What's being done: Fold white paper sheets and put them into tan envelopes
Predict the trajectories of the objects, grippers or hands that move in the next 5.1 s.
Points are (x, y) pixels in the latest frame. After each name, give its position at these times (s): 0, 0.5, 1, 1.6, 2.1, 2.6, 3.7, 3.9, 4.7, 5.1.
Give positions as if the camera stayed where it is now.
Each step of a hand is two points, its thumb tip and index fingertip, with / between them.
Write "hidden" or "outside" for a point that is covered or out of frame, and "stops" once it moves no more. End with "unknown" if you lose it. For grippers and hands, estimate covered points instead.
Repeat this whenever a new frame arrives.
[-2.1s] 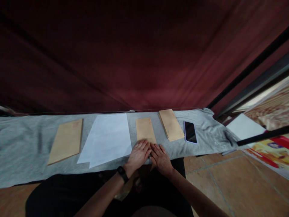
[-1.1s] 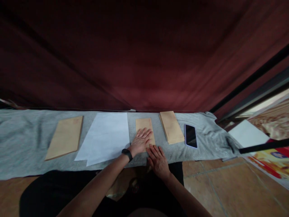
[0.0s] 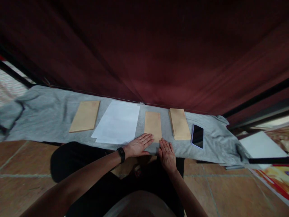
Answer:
tan envelope: (153, 127) (153, 126) (155, 120) (158, 118) (170, 128) (182, 124) stops
white paper sheet: (119, 122) (119, 122) (119, 122) (119, 122) (119, 122) (119, 122) (119, 122) (119, 122) (124, 126) (147, 131)
left hand: (149, 155)/(154, 142) (150, 147)/(153, 140) (151, 137)/(154, 136) (156, 137)/(157, 139) (165, 154)/(167, 150) (143, 149)/(145, 149) (111, 138)/(103, 132) (110, 139)/(103, 132) (116, 143)/(112, 138) (132, 142)/(132, 135)
right hand: (160, 150)/(159, 141) (161, 140)/(161, 138) (159, 131)/(159, 128) (164, 140)/(165, 133) (177, 141)/(174, 139) (186, 135)/(188, 137) (157, 141)/(159, 137) (141, 140)/(141, 138) (138, 133)/(140, 137) (160, 140)/(161, 143)

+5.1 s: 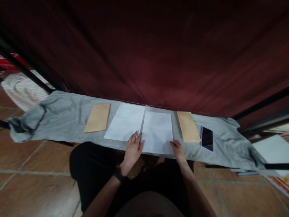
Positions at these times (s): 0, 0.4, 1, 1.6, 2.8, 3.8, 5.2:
white paper sheet: (157, 132) (158, 131) (158, 130) (160, 131) (157, 135) (159, 136) (163, 127)
left hand: (143, 143)/(142, 135) (157, 144)/(156, 136) (155, 131)/(154, 123) (157, 140)/(159, 130) (147, 152)/(155, 145) (142, 149)/(151, 146) (148, 130)/(145, 135)
right hand: (169, 141)/(170, 144) (172, 142)/(173, 140) (159, 130)/(160, 123) (161, 140)/(163, 132) (175, 154)/(170, 144) (178, 155)/(171, 146) (175, 133)/(174, 137)

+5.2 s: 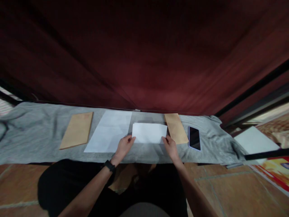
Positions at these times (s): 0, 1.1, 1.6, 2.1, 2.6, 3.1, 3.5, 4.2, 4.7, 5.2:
white paper sheet: (149, 133) (148, 133) (148, 131) (148, 132) (147, 133) (149, 133) (148, 142) (150, 142) (151, 140) (151, 140)
left hand: (135, 138)/(133, 143) (134, 134)/(133, 133) (148, 137)/(147, 129) (148, 138)/(148, 130) (149, 138)/(148, 130) (146, 138)/(146, 130) (145, 138)/(148, 133) (142, 135)/(142, 127) (146, 158)/(149, 148) (147, 159)/(149, 150)
right hand: (163, 138)/(163, 142) (147, 137)/(148, 129) (149, 137)/(151, 129) (154, 138)/(155, 131) (151, 126)/(150, 122) (155, 125)/(153, 125) (159, 138)/(158, 141) (159, 142)/(159, 146) (162, 146)/(160, 145) (141, 140)/(138, 135)

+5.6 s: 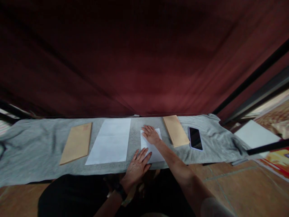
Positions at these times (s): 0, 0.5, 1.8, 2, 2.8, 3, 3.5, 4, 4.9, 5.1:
white paper sheet: (152, 145) (152, 145) (153, 145) (152, 145) (156, 137) (153, 141) (151, 145) stops
left hand: (149, 165)/(152, 155) (149, 164)/(150, 153) (146, 165)/(147, 154) (146, 163)/(147, 154) (146, 146)/(145, 148) (144, 152)/(142, 154) (140, 154)/(137, 157) (156, 145)/(154, 138) (145, 148)/(142, 139) (146, 148)/(142, 139)
right hand: (143, 135)/(141, 129) (155, 157)/(155, 146) (160, 166)/(158, 153) (160, 166)/(158, 153) (163, 125)/(161, 119) (153, 141)/(150, 134) (153, 150)/(153, 142) (157, 151)/(156, 143) (157, 146)/(161, 138) (161, 150)/(164, 142)

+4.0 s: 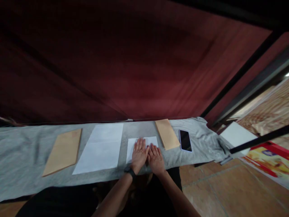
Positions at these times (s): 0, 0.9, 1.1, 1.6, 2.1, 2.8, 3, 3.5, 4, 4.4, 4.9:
white paper sheet: (143, 149) (143, 149) (143, 149) (144, 149) (143, 148) (143, 148) (143, 147) (142, 142) (142, 156) (142, 155) (142, 154)
left hand: (148, 149)/(146, 142) (138, 152)/(134, 144) (138, 153)/(134, 144) (138, 153)/(136, 144) (142, 154)/(139, 144) (139, 159)/(135, 149) (139, 159)/(135, 148) (125, 154)/(122, 145) (150, 157)/(154, 151) (134, 155)/(136, 147) (126, 170)/(137, 163)
right hand: (149, 155)/(148, 147) (149, 150)/(153, 142) (153, 154)/(156, 145) (143, 149)/(144, 141) (151, 151)/(155, 143) (157, 153)/(158, 151) (156, 149)/(157, 151) (149, 157)/(145, 155) (154, 172)/(148, 165) (153, 169)/(147, 162) (156, 167)/(150, 162)

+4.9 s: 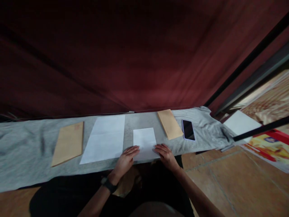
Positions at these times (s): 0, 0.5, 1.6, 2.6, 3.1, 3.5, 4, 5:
white paper sheet: (145, 144) (144, 139) (144, 137) stops
left hand: (130, 159)/(141, 152) (136, 147)/(136, 150) (135, 136)/(133, 138) (135, 135)/(133, 135) (136, 135)/(133, 135) (144, 140)/(143, 133) (143, 142)/(143, 133) (141, 144)/(138, 135)
right hand: (160, 156)/(153, 151) (158, 146)/(156, 146) (155, 136)/(156, 137) (145, 142)/(145, 134) (145, 142)/(146, 134) (148, 141)/(148, 134) (143, 137)/(144, 130) (150, 135)/(152, 128)

